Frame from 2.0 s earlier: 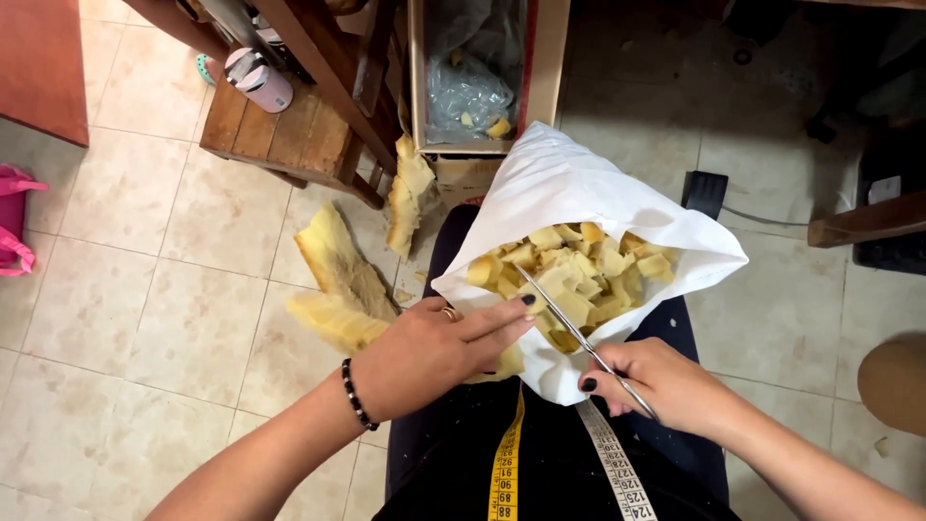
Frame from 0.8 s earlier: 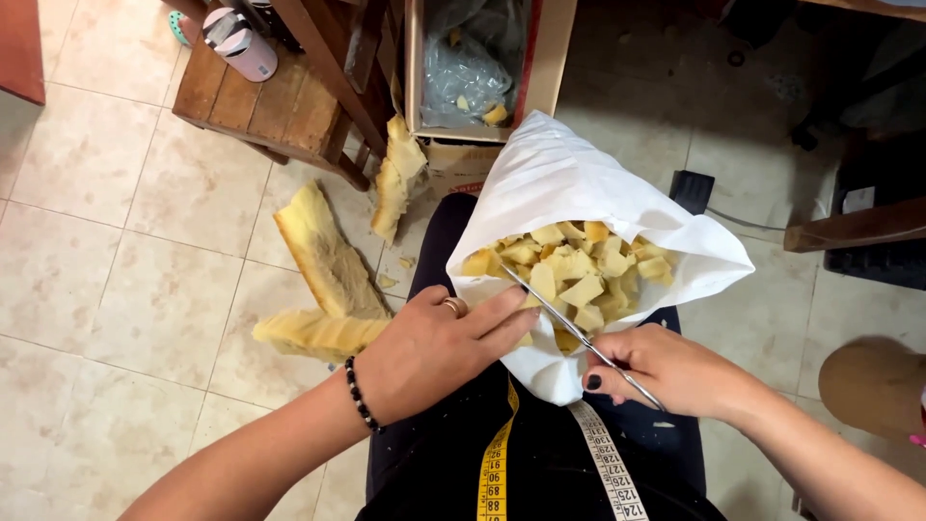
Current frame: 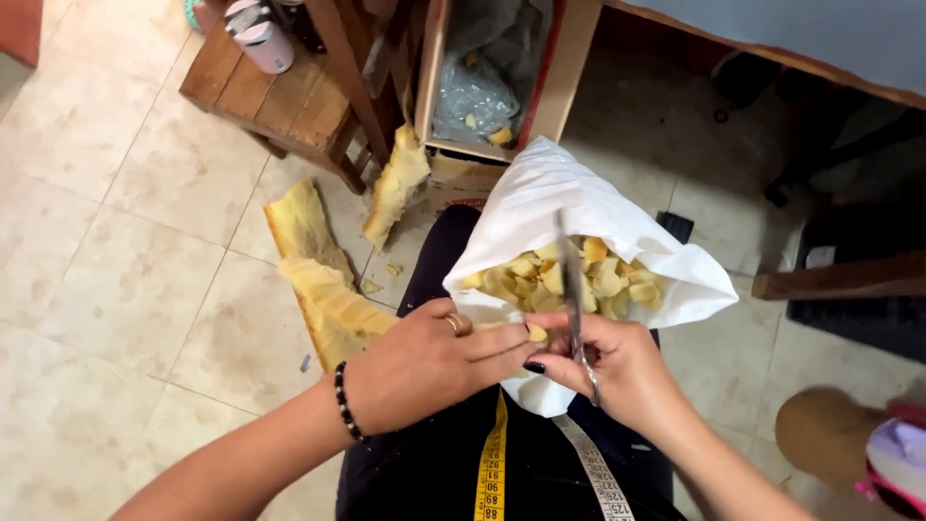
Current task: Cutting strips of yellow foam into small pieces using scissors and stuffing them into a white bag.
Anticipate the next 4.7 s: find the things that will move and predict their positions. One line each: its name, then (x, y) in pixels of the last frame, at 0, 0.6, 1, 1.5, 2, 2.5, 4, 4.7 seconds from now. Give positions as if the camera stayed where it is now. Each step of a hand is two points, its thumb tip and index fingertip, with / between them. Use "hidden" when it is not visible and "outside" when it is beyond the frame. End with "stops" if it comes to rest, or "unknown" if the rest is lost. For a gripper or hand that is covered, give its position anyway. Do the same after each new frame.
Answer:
metal scissors: (574, 311) (609, 289) (689, 293) (657, 250) (543, 357) (631, 396) (598, 406) (596, 403)
wide yellow foam sheet: (379, 321) (353, 328) (295, 323) (321, 344) (324, 353) (324, 346) (395, 364) (404, 361)
left hand: (490, 352)/(530, 346) (480, 356)/(538, 321) (440, 321)/(489, 285) (478, 351)/(502, 337) (465, 356)/(457, 377) (442, 395)/(496, 330) (459, 349)/(512, 342) (466, 361)/(504, 362)
right hand: (536, 369)/(527, 323) (542, 351)/(541, 334) (594, 315)/(596, 317) (599, 292)/(610, 277) (568, 381)/(564, 368) (599, 431)/(614, 407) (590, 456)/(579, 417) (583, 445)/(579, 413)

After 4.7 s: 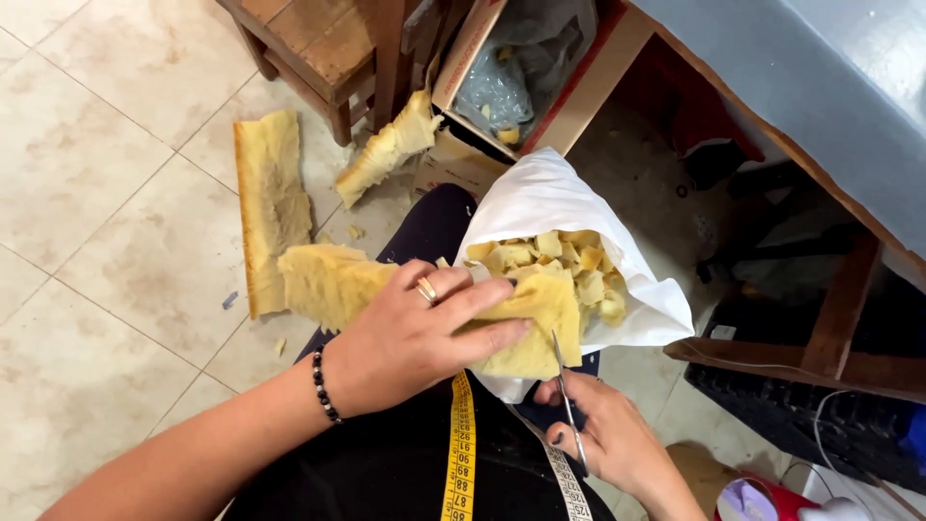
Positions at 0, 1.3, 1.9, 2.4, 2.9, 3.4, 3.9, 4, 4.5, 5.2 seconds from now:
metal scissors: (566, 394) (566, 376) (552, 376) (553, 389) (530, 373) (536, 377) (572, 380) (601, 378) (571, 356) (588, 359)
wide yellow foam sheet: (420, 304) (441, 302) (448, 318) (455, 334) (454, 338) (453, 345) (472, 348) (454, 321) (448, 333) (448, 327)
short yellow foam strip: hidden hidden hidden (571, 354) (560, 333) (558, 338) (581, 306) (558, 268) (549, 288) (536, 273)
left hand: (482, 319)/(519, 328) (473, 324)/(523, 317) (487, 323)/(516, 325) (475, 360)/(514, 348) (522, 327)/(542, 276) (521, 303)/(541, 307) (521, 274)/(541, 277) (501, 258)/(516, 255) (509, 305)/(514, 301) (493, 280)/(497, 280)
right hand: (554, 426)/(541, 403) (544, 414)/(570, 419) (532, 412)/(563, 413) (546, 423)/(563, 415) (517, 384)/(555, 386) (519, 388)/(572, 409) (556, 427)/(595, 424) (611, 437)/(603, 442) (561, 392)/(572, 421) (600, 396)/(591, 430)

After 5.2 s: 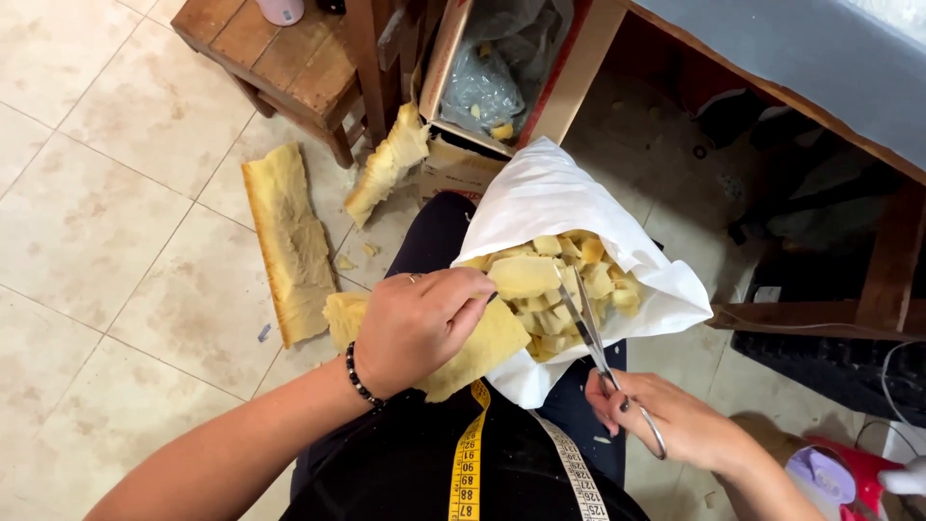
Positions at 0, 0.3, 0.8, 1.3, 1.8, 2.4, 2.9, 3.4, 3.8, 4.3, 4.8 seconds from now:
metal scissors: (598, 355) (579, 352) (574, 347) (573, 358) (576, 347) (577, 365) (576, 349) (575, 369) (565, 347) (620, 355) (559, 308)
wide yellow foam sheet: (441, 344) (441, 349) (438, 346) (441, 352) (437, 355) (446, 354) (441, 354) (449, 354) (450, 353) (448, 322) (434, 341)
short yellow foam strip: (524, 276) (540, 291) (527, 287) (527, 294) (523, 291) (531, 296) (529, 295) hidden hidden hidden hidden
left hand: (481, 290)/(485, 290) (501, 311)/(501, 309) (491, 296)/(494, 296) (502, 305)/(507, 309) (499, 303)/(499, 291) (509, 305)/(512, 314) (511, 306)/(508, 296) (521, 306)/(520, 304) (526, 311)/(521, 303) (499, 364)/(506, 296) (487, 376)/(500, 338)
right hand: (611, 393)/(612, 426) (587, 387)/(588, 410) (568, 377)/(603, 418) (589, 400)/(590, 418) (572, 381)/(609, 417) (596, 403)/(597, 422) (571, 382)/(605, 412) (597, 416)/(598, 422) (560, 381)/(601, 400) (643, 414)/(623, 415) (527, 363)/(529, 329)

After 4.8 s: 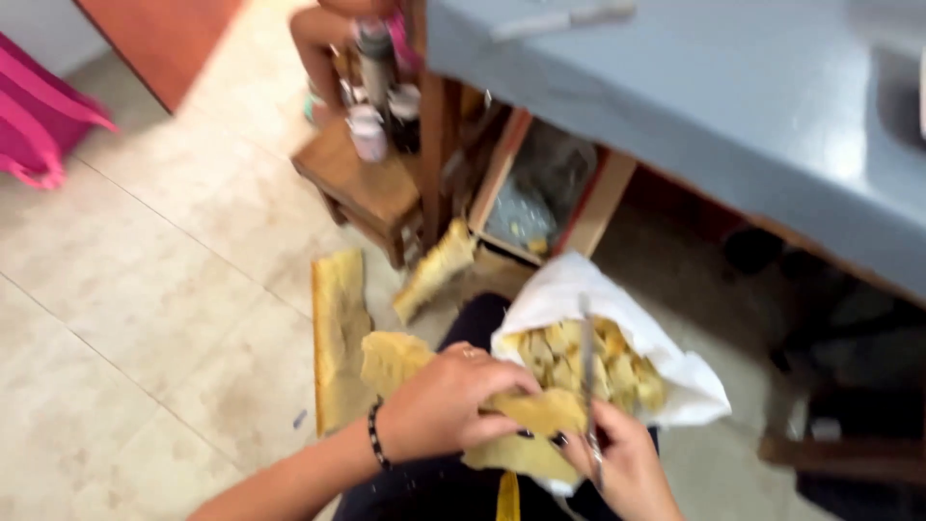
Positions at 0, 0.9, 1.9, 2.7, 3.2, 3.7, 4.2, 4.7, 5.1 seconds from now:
metal scissors: (589, 391) hidden (770, 354) (630, 485) (619, 455) (617, 463) (615, 450) (600, 417) (610, 445)
wide yellow foam sheet: (477, 405) hidden (514, 293) (488, 290) (472, 294) (493, 313) (499, 320) (499, 317) (506, 318)
left hand: (524, 430)/(536, 397) (461, 294)/(481, 309) (526, 366)/(542, 324) (538, 378)/(544, 340) (553, 391)/(555, 351) (565, 416)/(569, 383) (566, 413)/(566, 377) (574, 410)/(575, 360) (571, 406)/(580, 375)

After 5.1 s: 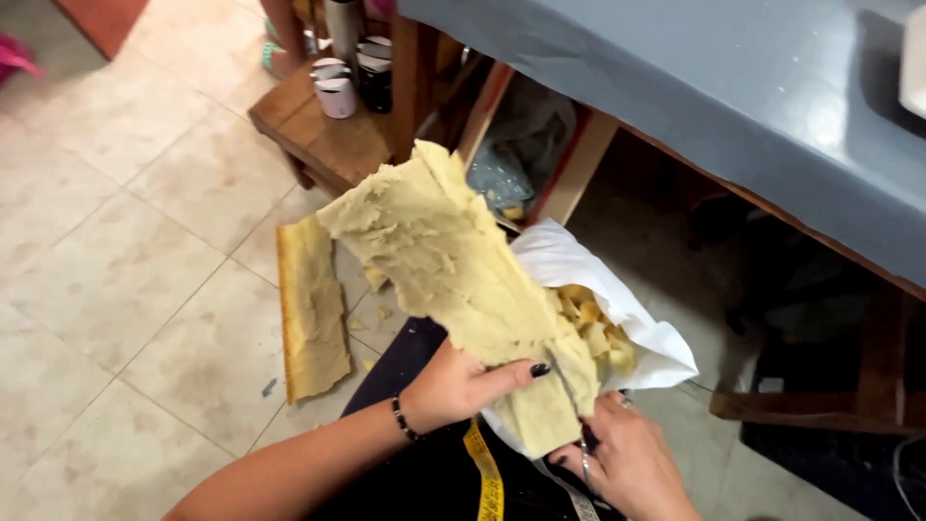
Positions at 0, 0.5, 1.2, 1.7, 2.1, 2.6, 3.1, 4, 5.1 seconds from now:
metal scissors: (573, 405) (573, 402) (552, 405) (560, 403) (550, 394) (546, 405) (557, 402) (536, 393) (541, 398)
wide yellow foam sheet: (470, 282) (465, 278) (467, 291) (484, 298) (487, 294) (486, 315) (506, 323) (507, 339) (516, 366)
left hand: (536, 372)/(545, 340) (517, 354)/(525, 333) (502, 357)/(510, 346) (518, 373)/(525, 351) (500, 357)/(495, 332) (500, 349)/(502, 303) (507, 341)/(502, 285) (486, 299)/(491, 263) (501, 343)/(526, 287)
right hand: (545, 452)/(571, 422) (560, 436)/(590, 433) (536, 453)/(562, 415) (543, 459)/(543, 402) (531, 432)/(577, 435) (519, 446)/(565, 425) (530, 453)/(569, 428) (509, 433)/(559, 419) (511, 423)/(558, 416)

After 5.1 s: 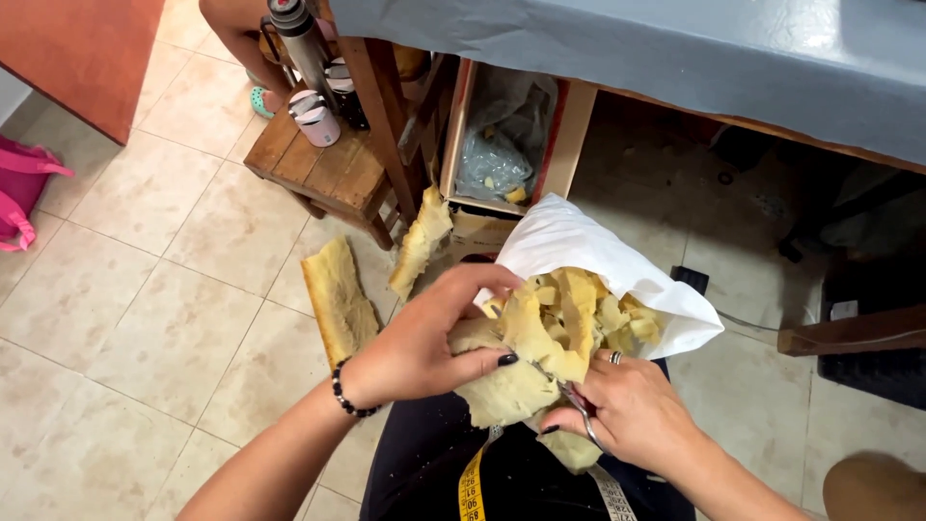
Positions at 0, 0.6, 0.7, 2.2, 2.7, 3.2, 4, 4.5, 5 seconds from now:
metal scissors: (570, 394) (561, 388) (568, 387) hidden hidden hidden (677, 367) (611, 389) (610, 362)
wide yellow foam sheet: (509, 384) (511, 382) (512, 380) outside outside outside outside hidden hidden
long narrow yellow foam strip: (550, 333) (563, 328) (564, 326) hidden (794, 272) (445, 309) (478, 362) (495, 347) (487, 344)
left hand: (504, 354)/(517, 292) (502, 364)/(541, 337) (502, 357)/(538, 330) outside (750, 344)/(795, 223) (512, 340)/(535, 268) (514, 357)/(530, 336) (546, 338)/(536, 332) (538, 335)/(533, 316)
right hand: (542, 425)/(592, 408) (556, 441)/(603, 424) (565, 441)/(604, 430) unknown

